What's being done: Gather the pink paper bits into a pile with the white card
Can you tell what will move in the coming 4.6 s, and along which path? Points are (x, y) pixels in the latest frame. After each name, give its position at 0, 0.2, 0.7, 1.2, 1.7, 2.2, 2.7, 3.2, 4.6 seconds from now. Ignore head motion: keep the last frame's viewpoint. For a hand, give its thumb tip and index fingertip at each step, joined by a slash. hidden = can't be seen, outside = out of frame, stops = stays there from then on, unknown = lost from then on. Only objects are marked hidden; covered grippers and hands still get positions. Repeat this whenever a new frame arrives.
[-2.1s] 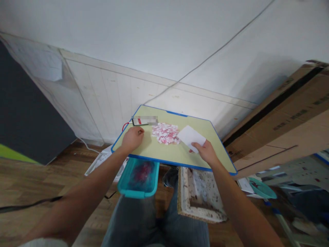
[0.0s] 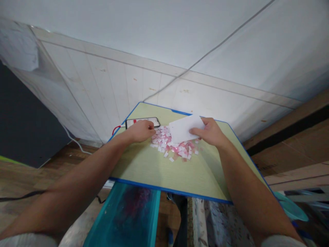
white plastic card: (186, 129) (179, 131) (171, 138) (172, 140) (174, 145) (186, 147) (198, 156) (199, 170) (195, 169)
right hand: (191, 132)/(189, 131) (184, 134)/(183, 134) (176, 140)/(175, 139) (176, 144)/(175, 143) (178, 147)/(176, 145) (187, 152)/(186, 151) (202, 163)/(204, 163) (205, 177)/(208, 182) (197, 177)/(199, 179)

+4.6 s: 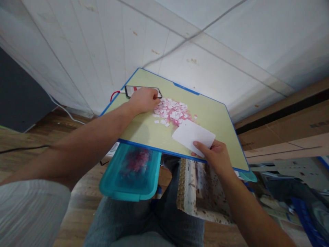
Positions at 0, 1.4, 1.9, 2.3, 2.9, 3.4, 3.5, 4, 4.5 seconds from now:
white plastic card: (193, 137) (190, 132) (218, 127) (216, 130) (214, 124) (217, 126) (215, 127) (215, 127) (217, 130)
right hand: (195, 143)/(195, 145) (194, 138)/(198, 148) (221, 131)/(219, 135) (219, 134)/(217, 135) (216, 129)/(214, 133) (219, 131)/(217, 135) (218, 132)/(216, 136) (217, 133)/(216, 135) (220, 134)/(217, 137)

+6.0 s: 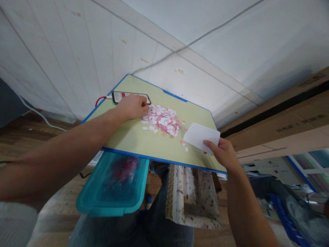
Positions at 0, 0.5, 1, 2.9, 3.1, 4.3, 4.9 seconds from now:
white plastic card: (202, 138) (202, 139) (204, 137) (217, 157) (210, 136) (207, 133) (200, 123)
right hand: (206, 142)/(205, 144) (205, 142)/(204, 145) (206, 142)/(205, 145) (221, 160)/(217, 160) (211, 143)/(208, 145) (208, 137)/(208, 134) (202, 128)/(201, 128)

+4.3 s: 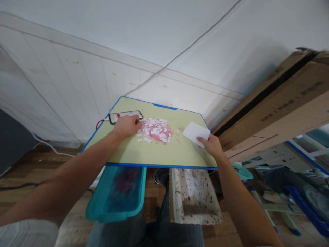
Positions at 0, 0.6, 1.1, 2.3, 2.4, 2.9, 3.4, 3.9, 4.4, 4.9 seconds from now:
white plastic card: (196, 134) (189, 126) (197, 130) (200, 132) (200, 134) (198, 137) (205, 156) (202, 142) (190, 128) (188, 139)
left hand: (139, 122)/(136, 123) (140, 122)/(136, 123) (140, 123)/(136, 123) (120, 142)/(121, 136) stops
right hand: (198, 138)/(198, 135) (191, 130)/(191, 130) (199, 135)/(199, 135) (202, 138)/(201, 136) (202, 139)/(203, 137) (201, 141)/(200, 139) (213, 163)/(207, 158) (207, 147)/(204, 145) (194, 135)/(194, 133) (194, 146)/(196, 147)

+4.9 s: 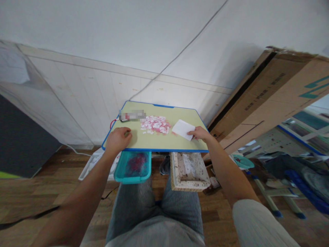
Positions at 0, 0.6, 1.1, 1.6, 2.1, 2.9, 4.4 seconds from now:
white plastic card: (184, 130) (176, 136) (166, 137) (156, 137) (152, 140) (151, 144) (158, 127)
left hand: (130, 134)/(130, 131) (130, 134)/(131, 131) (130, 134)/(131, 131) (129, 134)/(131, 131) (126, 134)/(130, 131) (125, 133)/(127, 131) (137, 113)/(139, 113)
right hand: (188, 134)/(190, 136) (181, 142)/(183, 144) (172, 142)/(174, 145) (163, 143)/(165, 144) (159, 144)/(160, 144) (159, 149)/(157, 148) (161, 131)/(162, 134)

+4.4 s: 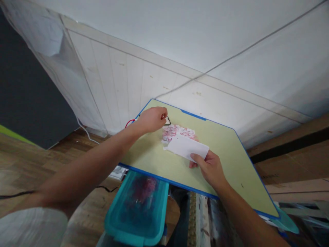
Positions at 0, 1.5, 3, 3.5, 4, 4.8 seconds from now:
white plastic card: (188, 148) (191, 139) (195, 138) (193, 141) (199, 142) (193, 143)
left hand: (163, 120)/(165, 119) (156, 146)/(153, 146) (163, 142)/(157, 143) stops
right hand: (192, 156)/(191, 161) (196, 143)/(194, 140) (199, 142)/(198, 139) (198, 146)/(197, 143) (203, 145)/(202, 142) (199, 147)/(197, 144)

